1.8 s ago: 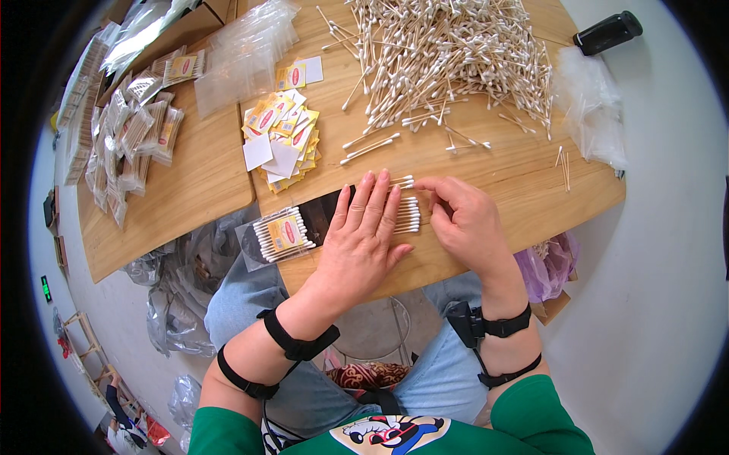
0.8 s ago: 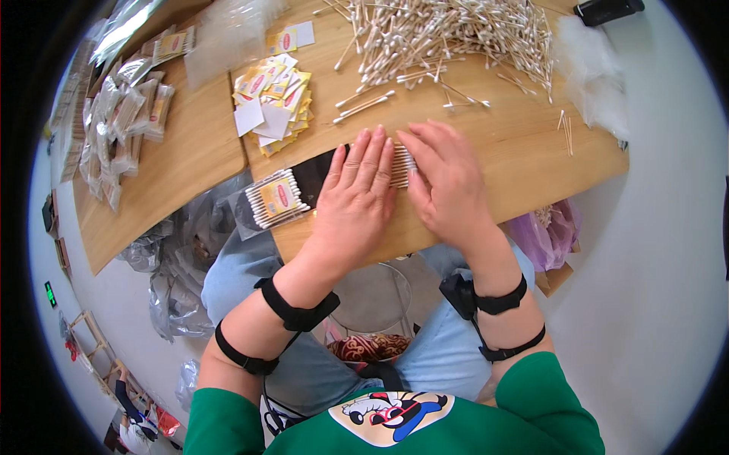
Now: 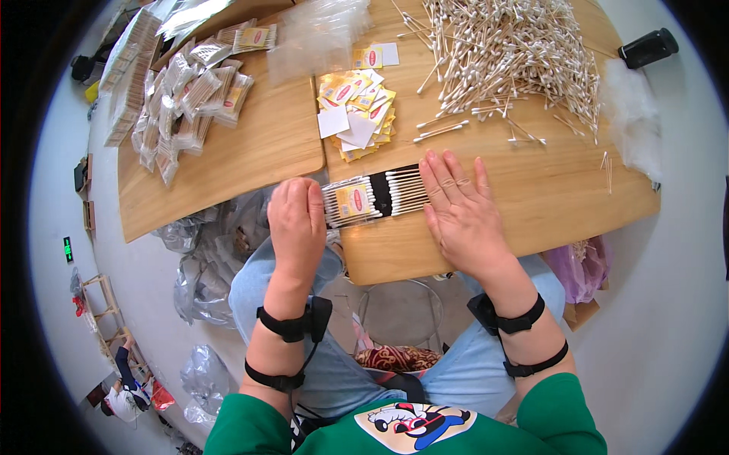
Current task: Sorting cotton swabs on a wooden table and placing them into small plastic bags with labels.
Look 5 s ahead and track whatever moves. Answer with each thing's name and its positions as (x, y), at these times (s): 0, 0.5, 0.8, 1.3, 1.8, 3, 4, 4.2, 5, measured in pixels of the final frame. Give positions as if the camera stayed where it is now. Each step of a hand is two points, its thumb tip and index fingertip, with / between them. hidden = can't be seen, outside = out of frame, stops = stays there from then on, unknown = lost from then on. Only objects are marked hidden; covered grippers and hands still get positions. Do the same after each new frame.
bunch of cotton swabs: (410, 189) (395, 192) (384, 194) (381, 194) (370, 197) hidden hidden hidden hidden
bunch of cotton swabs: hidden hidden hidden hidden hidden (450, 149) (457, 171) (457, 176) (464, 183)
left hand: (317, 187)/(314, 186) (330, 185)/(331, 187) (330, 183)/(332, 186) (293, 177)/(314, 186) (310, 172)/(325, 194) (427, 166)/(435, 134) (430, 175)/(440, 148) (438, 180)/(454, 154) (451, 192)/(465, 162)
right hand: (429, 208)/(425, 163) (417, 211)/(408, 166) (399, 211)/(388, 167) (397, 217)/(404, 161) (360, 237)/(375, 169) (461, 166)/(462, 129) (475, 162)/(473, 155) (476, 165)/(476, 156) (483, 163)/(487, 156)

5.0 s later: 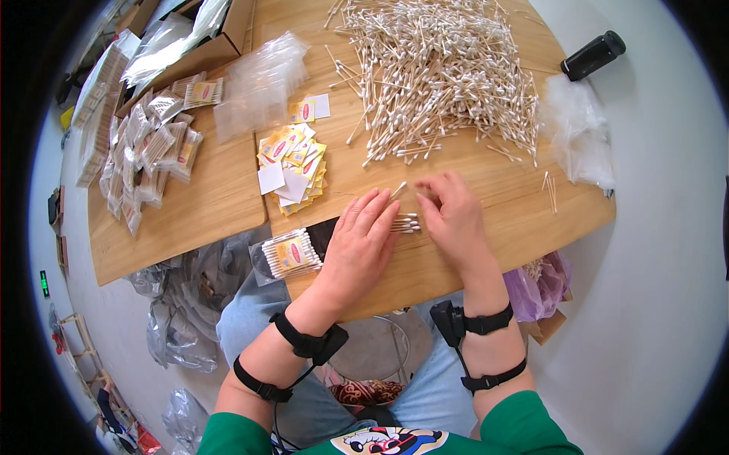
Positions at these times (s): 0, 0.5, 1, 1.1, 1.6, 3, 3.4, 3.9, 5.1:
left hand: (388, 234)/(398, 205) (380, 225)/(387, 200) (383, 236)/(393, 212) (383, 236)/(392, 209) (381, 234)/(391, 205) (392, 239)/(392, 212) (394, 236)/(393, 201) (387, 233)/(384, 202) (390, 235)/(386, 199)
right hand: (419, 202)/(422, 195) (418, 207)/(422, 201) (429, 178)/(434, 166) (427, 182)/(433, 175) (418, 193)/(417, 192) (435, 194)/(437, 189) (418, 201)/(415, 192) (423, 207)/(428, 202) (414, 199)/(416, 196)

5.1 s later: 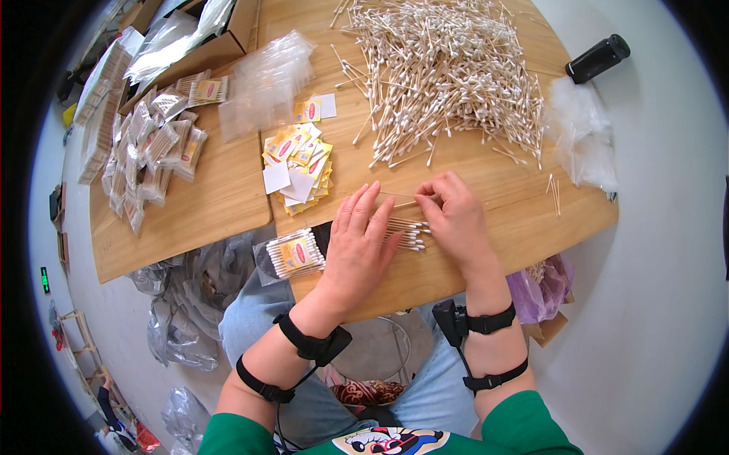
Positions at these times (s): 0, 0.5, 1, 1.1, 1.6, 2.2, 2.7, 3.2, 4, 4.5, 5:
bunch of cotton swabs: (407, 232) (407, 232) (404, 230) (400, 223) (398, 227) (397, 226) (391, 225) (392, 225) (404, 218) (399, 218) (366, 229)
left hand: (395, 236)/(392, 201) (400, 241)/(401, 207) (395, 227)/(399, 190) (396, 230)/(401, 193) (396, 254)/(391, 212) (399, 258)/(391, 213) (370, 225)/(368, 217) (368, 217)/(370, 202) (414, 259)/(396, 206) (406, 256)/(387, 204) (277, 236)/(270, 237)
right hand: (420, 201)/(421, 198) (428, 220)/(423, 207) (394, 247)/(429, 199) (392, 246)/(419, 198) (404, 245)/(423, 197) unknown

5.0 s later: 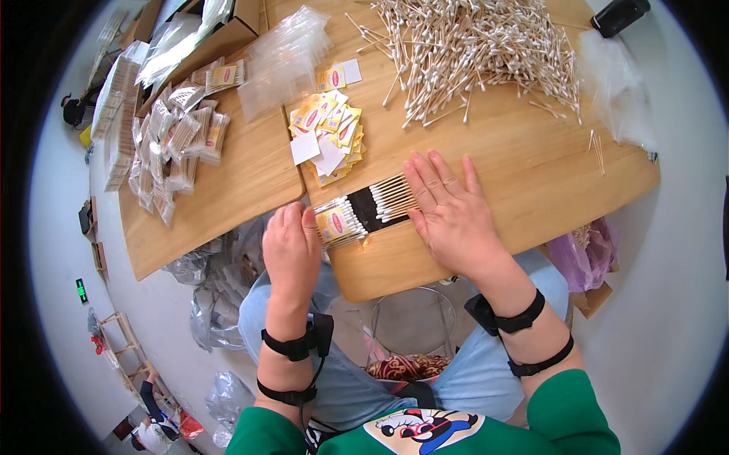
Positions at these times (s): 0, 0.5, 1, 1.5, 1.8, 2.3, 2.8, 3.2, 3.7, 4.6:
bunch of cotton swabs: (404, 194) (371, 207) (368, 210) (355, 218) (350, 216) hidden hidden hidden hidden hidden
bunch of cotton swabs: hidden hidden hidden hidden hidden hidden (434, 158) (432, 174) (431, 181) (434, 195)
left hand: (311, 209)/(304, 211) (317, 210)/(317, 214) (291, 204)/(308, 213) (290, 203)/(311, 220) (291, 202)/(309, 217) (326, 183)/(323, 170) (407, 184)/(412, 149) (414, 205)/(408, 196) (426, 194)/(419, 179) (421, 188)/(418, 177)

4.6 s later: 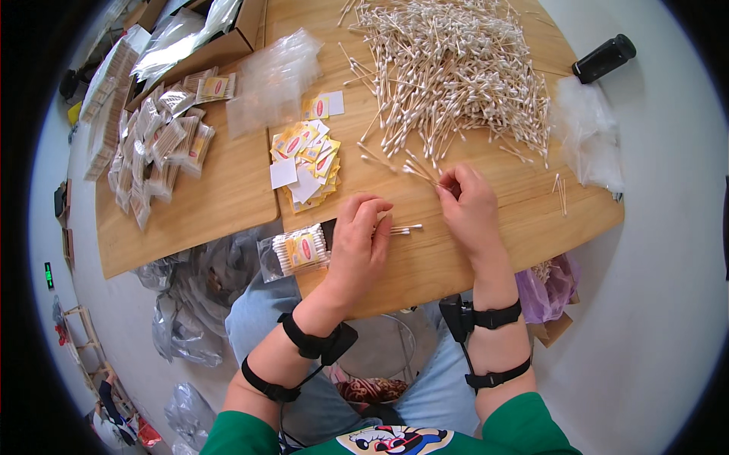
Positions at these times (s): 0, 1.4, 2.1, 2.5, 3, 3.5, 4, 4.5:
left hand: (388, 221)/(387, 211) (384, 206)/(387, 188) (382, 216)/(396, 201) (377, 218)/(397, 203) (371, 212)/(388, 195) (390, 213)/(398, 195) (379, 209)/(388, 193) (389, 213)/(398, 191)
right hand: (440, 188)/(446, 185) (432, 196)/(438, 186) (451, 188)/(453, 184) (446, 200)/(448, 188) (425, 202)/(430, 197) (427, 182)/(437, 170) (431, 195)/(438, 194) (430, 197)/(434, 194)

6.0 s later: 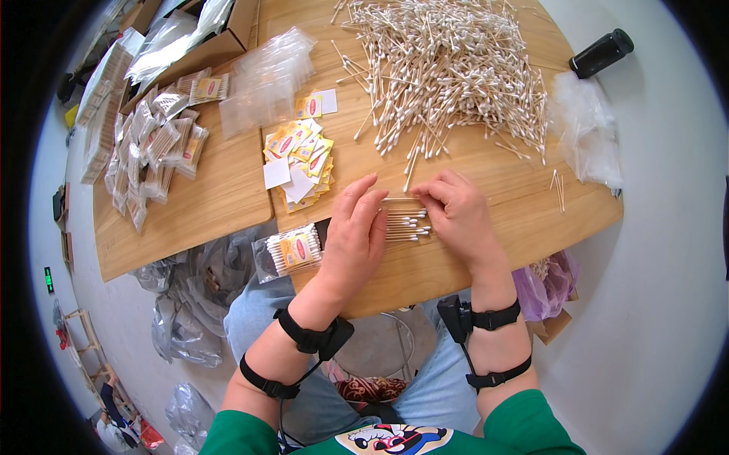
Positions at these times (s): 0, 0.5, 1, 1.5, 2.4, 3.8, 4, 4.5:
small clear plastic bag with yellow label: (289, 250) (289, 250) (289, 250) (289, 250) (300, 246) (319, 231) (318, 231) (309, 234)
bunch of cotton swabs: (404, 224) (401, 223) (399, 227) (404, 228) (332, 236) hidden hidden hidden
left hand: (385, 213)/(385, 196) (374, 216)/(379, 189) (392, 244)/(380, 194) (404, 258)/(386, 206) (276, 225)/(284, 235) (311, 233)/(299, 199) (313, 231)/(302, 196) (299, 233)/(294, 199)
right hand: (425, 196)/(421, 193) (428, 204)/(423, 185) (421, 224)/(430, 187) (400, 249)/(407, 204) (342, 253)/(336, 212) (320, 263)/(331, 203) stops

